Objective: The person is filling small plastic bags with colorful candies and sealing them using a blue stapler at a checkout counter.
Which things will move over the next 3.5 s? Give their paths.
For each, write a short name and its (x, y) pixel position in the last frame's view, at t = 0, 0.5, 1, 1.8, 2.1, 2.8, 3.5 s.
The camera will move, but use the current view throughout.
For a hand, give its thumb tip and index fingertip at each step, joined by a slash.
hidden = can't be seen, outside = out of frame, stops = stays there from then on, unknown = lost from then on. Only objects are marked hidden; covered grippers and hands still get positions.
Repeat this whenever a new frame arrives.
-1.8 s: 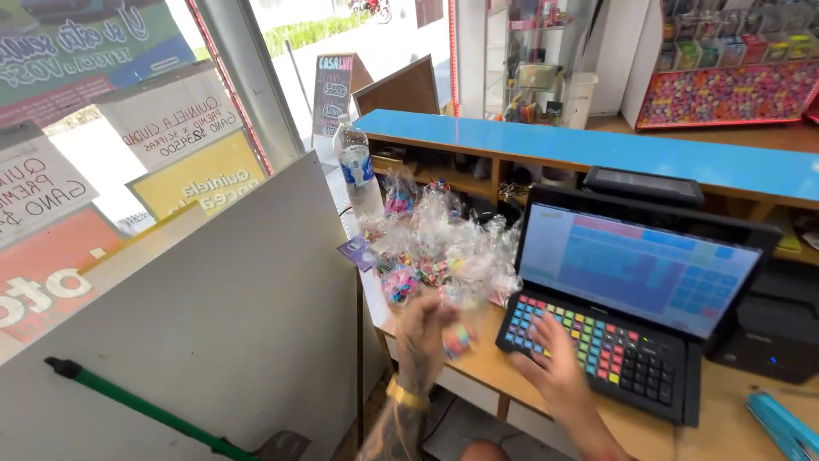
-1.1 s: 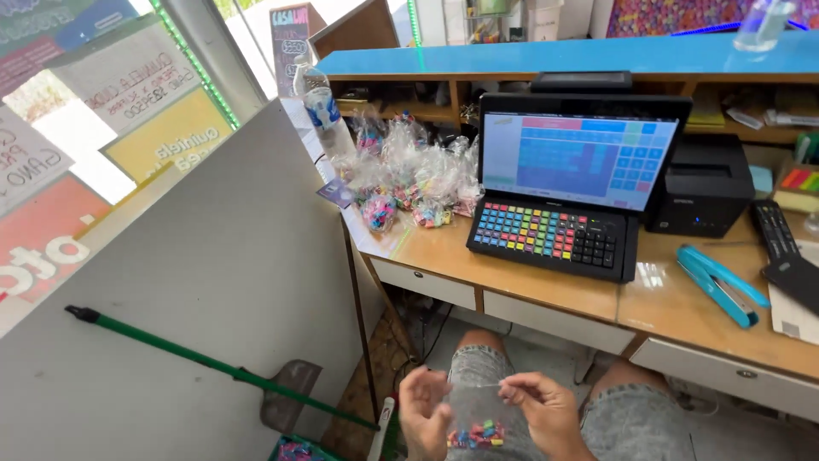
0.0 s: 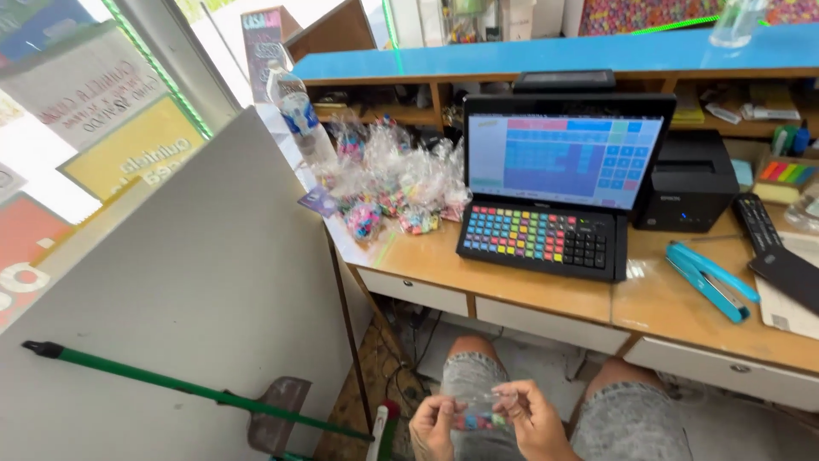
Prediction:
small clear bag of multicolored candies: (477, 415) (472, 419) (475, 419) (480, 430) (496, 437) (489, 448) (481, 439)
left hand: (445, 397)/(455, 404) (439, 409)/(426, 390) (450, 424)/(448, 406) (444, 419)/(440, 409) (493, 446)/(485, 420) (484, 448)/(464, 440) (473, 446)/(449, 449)
right hand: (504, 394)/(498, 397) (503, 395)/(510, 386) (507, 420)/(498, 397) (500, 443)/(498, 416) (509, 434)/(499, 430) (512, 437)/(497, 434) (497, 452)/(489, 439)

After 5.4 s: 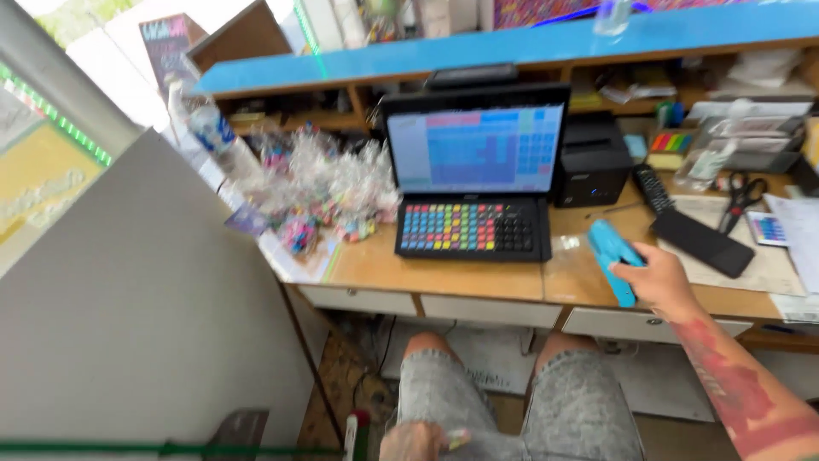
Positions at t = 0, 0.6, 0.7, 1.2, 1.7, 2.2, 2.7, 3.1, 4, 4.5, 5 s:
small clear bag of multicolored candies: (456, 441) (451, 434) (449, 431) (456, 432) (458, 432) (462, 429) (444, 442) (432, 450) (448, 438) (452, 439) (455, 436)
blue stapler: (614, 261) (474, 414) (470, 417) (477, 423) (481, 423) (512, 388) (478, 407) (455, 425) (475, 397) (482, 401) (624, 266)
left hand: (450, 427)/(423, 449) (445, 429)/(436, 444) (448, 424)/(436, 440) (454, 421)/(440, 441) (462, 425)/(443, 441) (453, 425)/(442, 435) (425, 441)/(427, 431) (421, 441)/(424, 433) (423, 438)/(427, 436) (438, 440)/(432, 432) (437, 441)/(434, 435)
right hand: (613, 269)/(616, 256) (496, 417)/(475, 391) (493, 412)/(479, 395) (502, 410)/(483, 399) (503, 410)/(497, 402) (499, 404)/(495, 379) (471, 418)/(468, 415) (475, 423)/(460, 406) (486, 412)/(473, 390) (471, 419)/(468, 397) (617, 277)/(629, 265)

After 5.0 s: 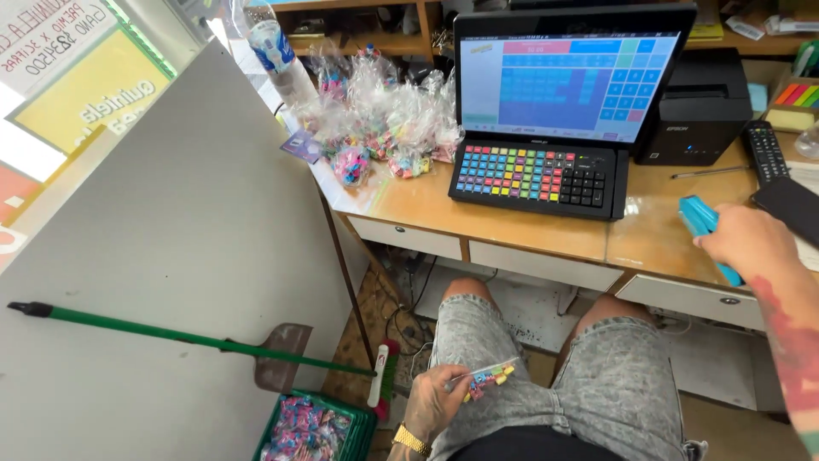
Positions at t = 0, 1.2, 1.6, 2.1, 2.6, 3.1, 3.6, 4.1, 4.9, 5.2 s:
small clear bag of multicolored candies: (488, 378) (478, 377) (484, 371) (480, 374) (486, 396) (486, 390) (482, 387) (482, 379) (474, 374) (481, 376)
left hand: (470, 380)/(467, 374) (474, 371)/(471, 358) (479, 369)/(475, 351) (475, 368)/(468, 360) (479, 388)/(474, 376) (478, 377)/(466, 373) (471, 373)/(467, 366) (478, 367)/(467, 359) (472, 379)/(462, 370) (481, 397)/(472, 385)
right hand: (695, 246)/(713, 234) (479, 367)/(469, 357) (484, 357)/(474, 352) (482, 362)/(475, 360) (484, 379)/(482, 382) (480, 374)/(481, 377) (480, 362)/(481, 370) (476, 352)/(478, 360) (474, 368)/(480, 368) (485, 385)/(489, 376)

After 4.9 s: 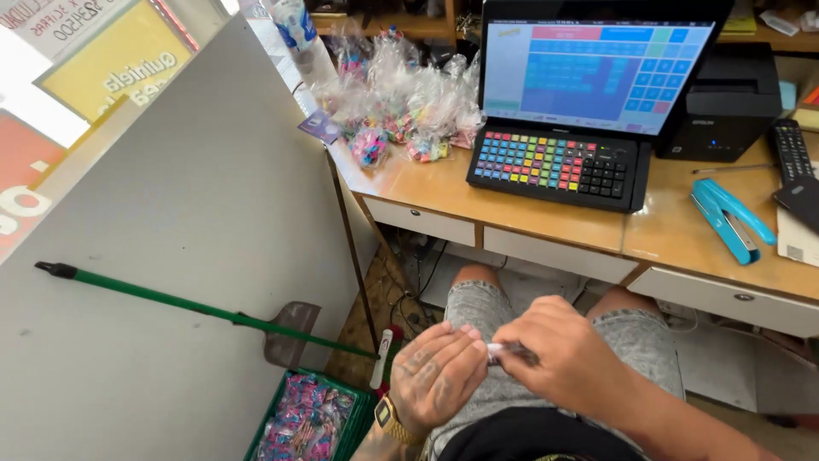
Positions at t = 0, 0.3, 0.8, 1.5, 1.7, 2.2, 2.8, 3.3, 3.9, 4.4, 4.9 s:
small clear bag of multicolored candies: (494, 352) (503, 353) (514, 367) (516, 372) (516, 372) (516, 373) (520, 384) stops
left hand: (492, 356)/(483, 348) (502, 373)/(494, 361) (513, 388)/(503, 371) (512, 394)/(513, 373) (508, 393)/(512, 372) (505, 387)/(511, 374) (510, 395)/(511, 382) (504, 395)/(512, 381) (504, 389)/(509, 385) (505, 392)/(509, 385) (508, 396)/(513, 388)
right hand: (493, 348)/(498, 348) (506, 363)/(510, 354) (517, 365)/(517, 363) (520, 388)/(524, 373) (519, 383)/(521, 371) (517, 385)/(519, 372) (518, 383)/(522, 380) (519, 395)/(520, 379) (519, 396)/(524, 380) (523, 394)/(523, 381) (521, 386)/(525, 381)

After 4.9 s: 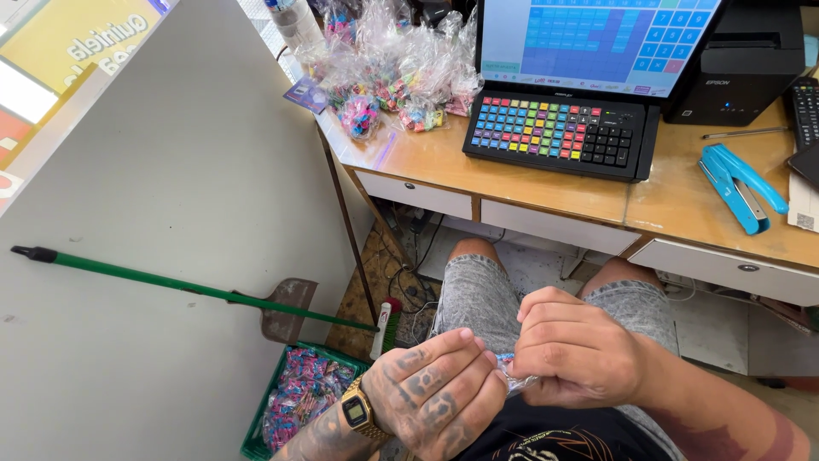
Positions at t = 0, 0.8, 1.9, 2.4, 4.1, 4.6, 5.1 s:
small clear bag of multicolored candies: (508, 369) (506, 365) (511, 374) (466, 352) hidden hidden hidden
small clear bag of pink and blue candies: (360, 115) (360, 115) (360, 115) (360, 115) (360, 115) (360, 115) (386, 122)
left hand: (495, 388)/(502, 378) (494, 388)/(500, 374) (504, 389)/(508, 377) (471, 367)/(456, 311) (399, 366)/(393, 366) (382, 160)/(359, 153) (368, 107)/(367, 107)
right hand: (511, 374)/(514, 368) (521, 392)/(514, 364) (522, 398)/(521, 375) (481, 344)/(481, 337) unknown

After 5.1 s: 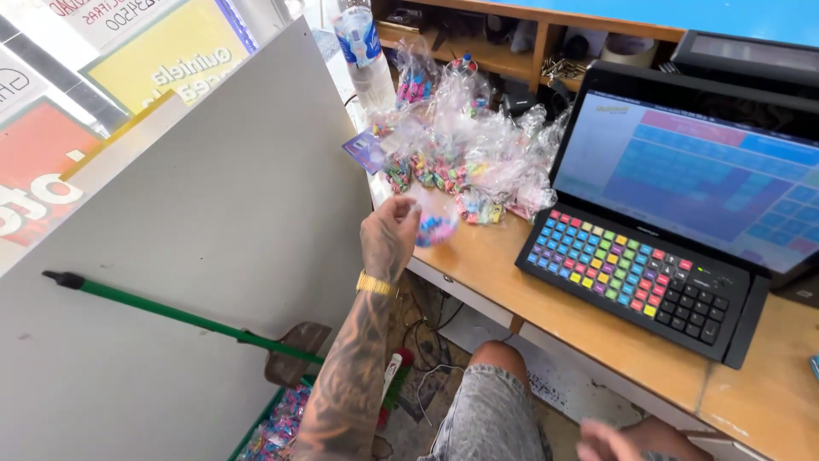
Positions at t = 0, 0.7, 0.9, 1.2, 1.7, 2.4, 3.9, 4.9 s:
small clear bag of pink and blue candies: (434, 223) (473, 448) outside outside outside outside outside outside
left hand: (419, 207)/(418, 203) (442, 448)/(435, 450) outside outside outside outside outside outside
right hand: (578, 449)/(577, 422) outside/(490, 455) outside outside outside outside outside outside

